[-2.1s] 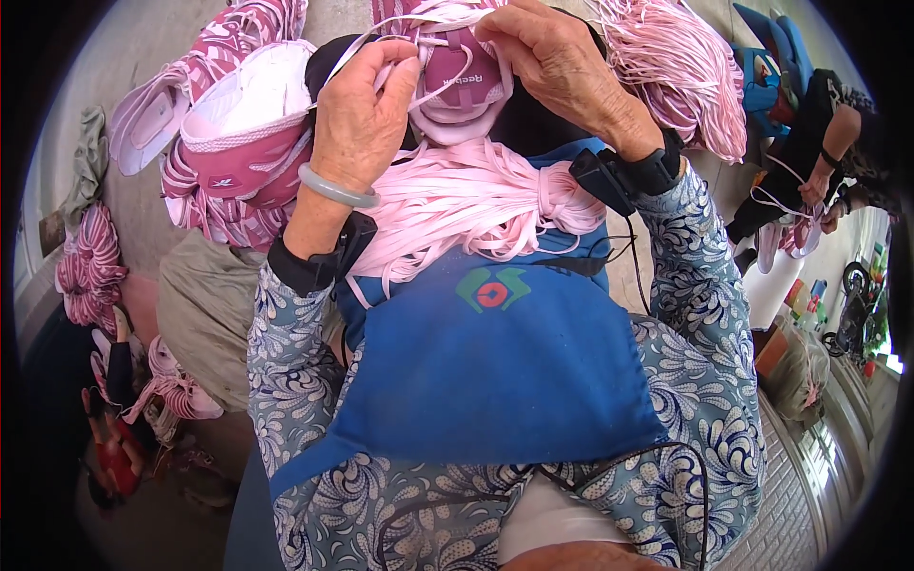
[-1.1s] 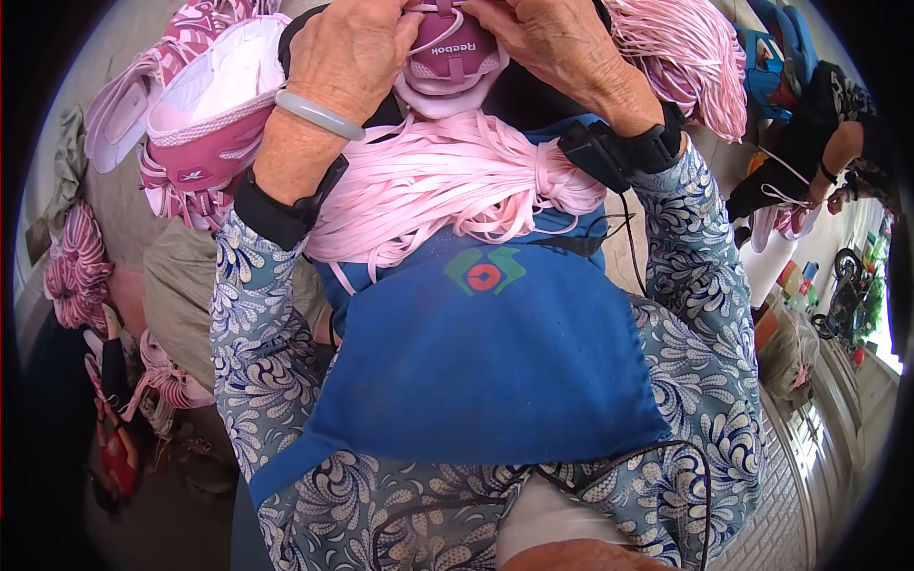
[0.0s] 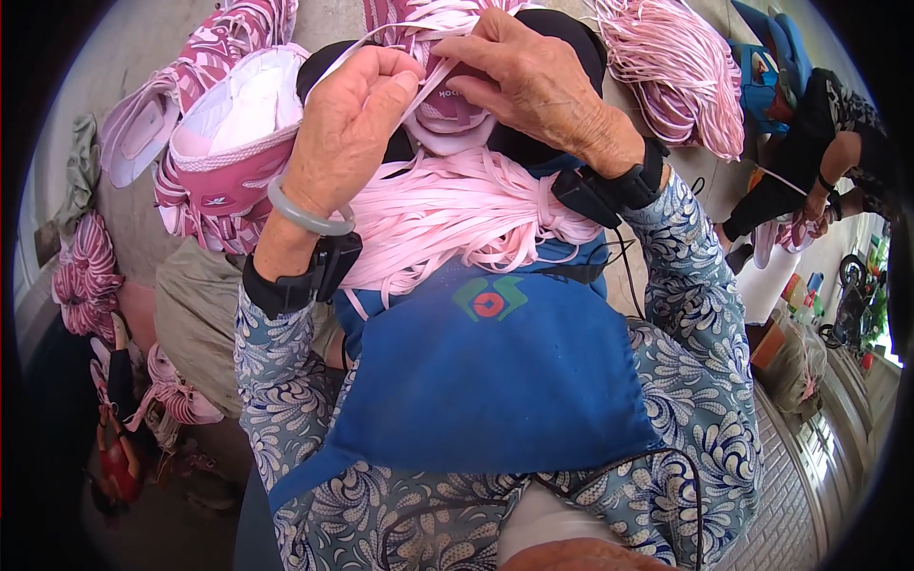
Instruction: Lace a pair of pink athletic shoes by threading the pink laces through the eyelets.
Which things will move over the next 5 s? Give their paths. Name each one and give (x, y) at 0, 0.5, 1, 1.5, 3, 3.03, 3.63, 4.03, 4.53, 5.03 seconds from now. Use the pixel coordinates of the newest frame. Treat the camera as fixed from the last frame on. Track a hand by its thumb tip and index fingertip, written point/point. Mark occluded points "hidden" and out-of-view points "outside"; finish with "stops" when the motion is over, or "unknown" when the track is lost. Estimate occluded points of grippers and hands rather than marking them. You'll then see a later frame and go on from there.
pink Reebok shoe upper: (446, 50) (442, 47) (442, 47) (441, 49) (456, 58) (458, 62) (470, 67) (466, 49) (451, 31) (451, 31)
pink shoelace: (431, 50) (429, 25) (438, 22) (439, 24) (445, 19) (447, 23) (459, 29) (433, 42) (430, 21) (436, 16)
left hand: (416, 82)/(423, 80) (423, 76)/(412, 62) (419, 51)/(401, 49) (427, 45)/(417, 39) (445, 46)/(445, 31) (448, 50)/(449, 34) (441, 54)/(435, 42) (381, 75)/(375, 80) (246, 71)/(257, 106) (321, 0)/(326, 29)
right hand: (462, 76)/(465, 63) (488, 129)/(497, 118) (493, 53)/(472, 31) (471, 51)/(465, 33) (471, 52)/(474, 39) (478, 52)/(480, 40) (488, 50)/(488, 40) (459, 106)/(462, 77) (398, 191)/(415, 171) (446, 182)/(485, 165)

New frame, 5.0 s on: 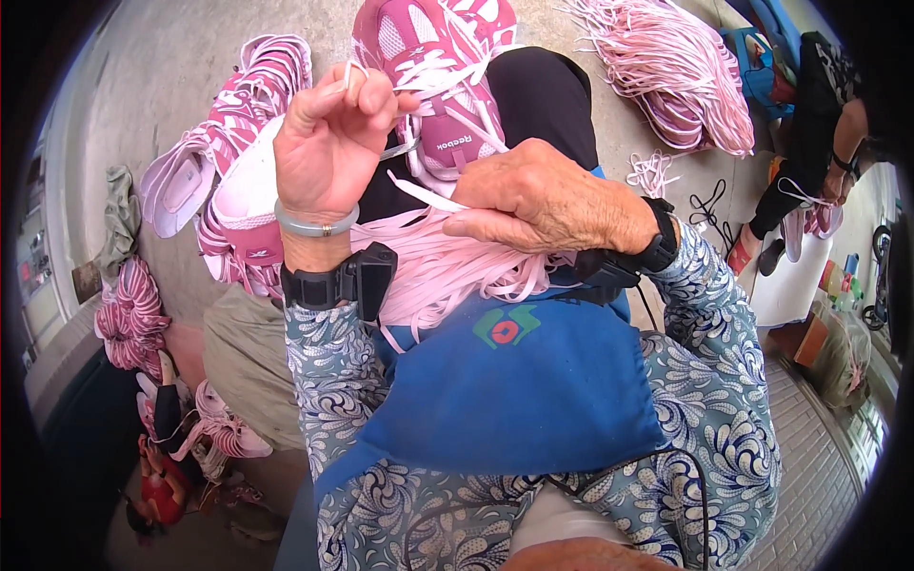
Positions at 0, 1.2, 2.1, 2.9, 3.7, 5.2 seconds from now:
pink Reebok shoe upper: (437, 89) (448, 96) (456, 109) (445, 121) stops
pink shoelace: (431, 83) (436, 85) (428, 101) (461, 115) (428, 97) (427, 112)
left hand: (334, 80)/(343, 104) (332, 175)/(337, 165) (404, 184)/(402, 177) (462, 131)/(465, 97) (385, 97)/(378, 74) (179, 286)/(178, 285)
right hand: (462, 227)/(496, 207) (496, 90)/(494, 80) (487, 82)/(490, 80) (490, 140)/(471, 144) (470, 95)/(463, 84) (475, 144)/(490, 122)

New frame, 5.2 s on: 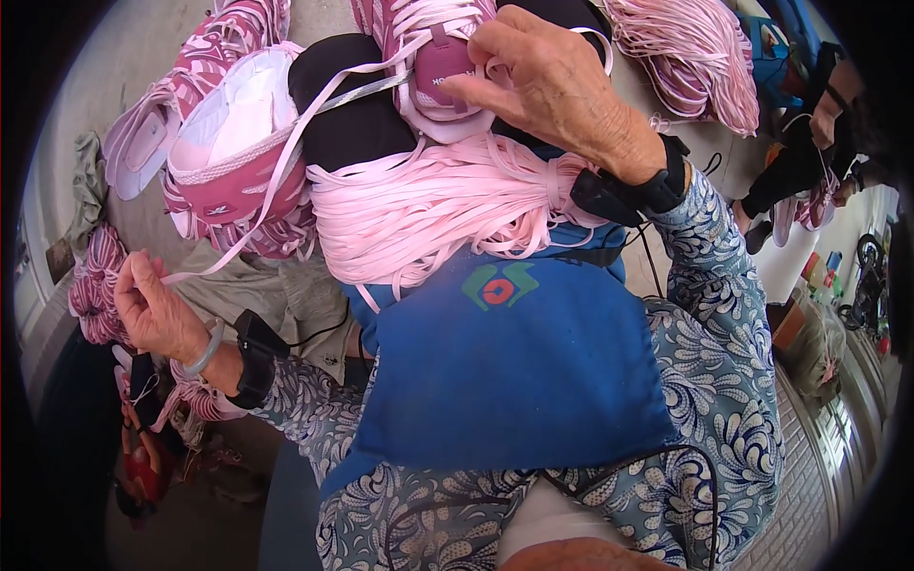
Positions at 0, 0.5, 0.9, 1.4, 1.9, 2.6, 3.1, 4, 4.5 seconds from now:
pink Reebok shoe upper: (436, 46) (438, 48) (420, 19) (420, 19) (420, 19) (420, 19) (420, 19) (426, 6) (414, 13)
pink shoelace: (417, 40) (419, 36) (438, 41) (415, 41) (416, 17) (421, 12) (424, 16) (429, 7) (433, 14)
left hand: (136, 255)/(135, 254) (272, 124)/(267, 95) (288, 142)/(295, 112) (86, 350)/(73, 345) (90, 254)/(93, 214) (357, 46)/(358, 46) (377, 36)/(377, 46) (402, 53)/(385, 39) (419, 68)/(419, 44)
right hand: (472, 78)/(492, 55) (483, 47)/(493, 35) (536, 46)/(544, 32) outside (594, 21)/(573, 5) (530, 36)/(531, 22) (528, 25)/(522, 17) (511, 4)/(515, 1) (499, 13)/(520, 22)

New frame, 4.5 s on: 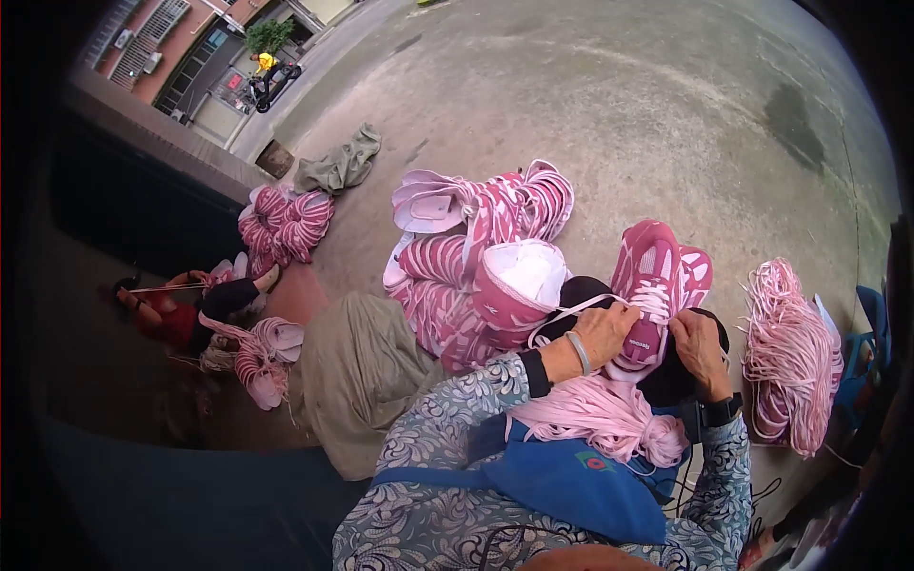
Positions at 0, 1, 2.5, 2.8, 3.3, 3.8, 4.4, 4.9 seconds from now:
pink shoelace: (647, 300) (647, 287) (644, 312) (644, 320) (646, 308) (646, 312) (647, 303) (654, 305)
left hand: (623, 325)/(632, 312) (630, 308)/(635, 303) (645, 367)/(651, 383) (634, 475)/(623, 484) (628, 337)/(622, 343) (643, 391)/(637, 413) (445, 220)/(454, 229) (324, 183)/(340, 174)
right hand: (675, 317)/(681, 326) (665, 320)/(665, 308) (674, 438)/(663, 445) (654, 348)/(629, 363) (609, 385)/(611, 385) (666, 361)/(648, 369) (705, 299)/(691, 293) (734, 300)/(722, 300)

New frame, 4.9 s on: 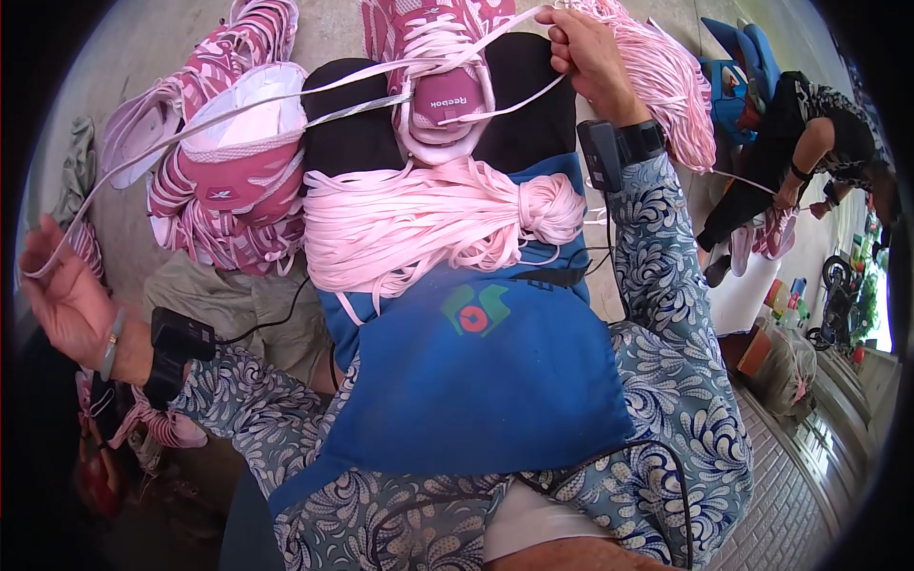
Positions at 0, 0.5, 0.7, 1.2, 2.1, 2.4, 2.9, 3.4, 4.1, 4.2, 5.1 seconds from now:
pink Reebok shoe upper: (441, 64) (441, 64) (441, 64) (441, 64) (441, 64) (441, 64) (441, 64) (441, 64) (421, 62) (421, 62) (438, 64)
pink shoelace: (443, 54) (425, 62) (426, 61) (428, 59) (430, 65) (430, 67) (427, 66) (426, 64) (412, 60) (411, 60) (423, 58)
right hand: (569, 20)/(551, 22) (503, 119)/(492, 93) (504, 123)/(498, 101) (480, 131)/(496, 105) (523, 102)/(520, 95) (516, 109)/(515, 99) (513, 99)/(513, 87) (501, 83)/(503, 78) (476, 79)/(472, 68) (475, 79)/(472, 68) (474, 91)/(487, 76)

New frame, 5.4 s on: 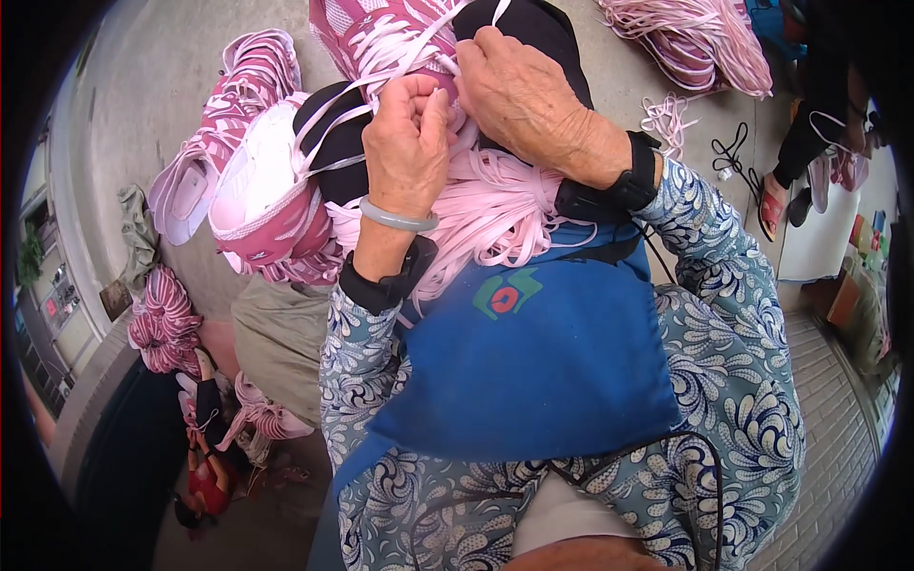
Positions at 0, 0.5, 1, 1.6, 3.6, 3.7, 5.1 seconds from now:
pink Reebok shoe upper: (403, 57) (400, 56) (398, 76) (406, 74) (408, 82) stops
pink shoelace: (397, 57) (395, 51) (392, 71) (395, 77) (407, 81) (410, 80) (433, 67)
left hand: (449, 94)/(444, 87) (451, 63)/(438, 60) (447, 239)/(452, 237) (501, 327)/(491, 323) (538, 301)/(532, 301) (506, 284)/(504, 286) (384, 113)/(381, 107)
right hand: (467, 86)/(476, 65) (466, 77)/(467, 59) (452, 26)/(440, 8) (455, 44)/(431, 35) (463, 121)/(450, 152) (479, 109)/(469, 140) (543, 72)/(531, 57)

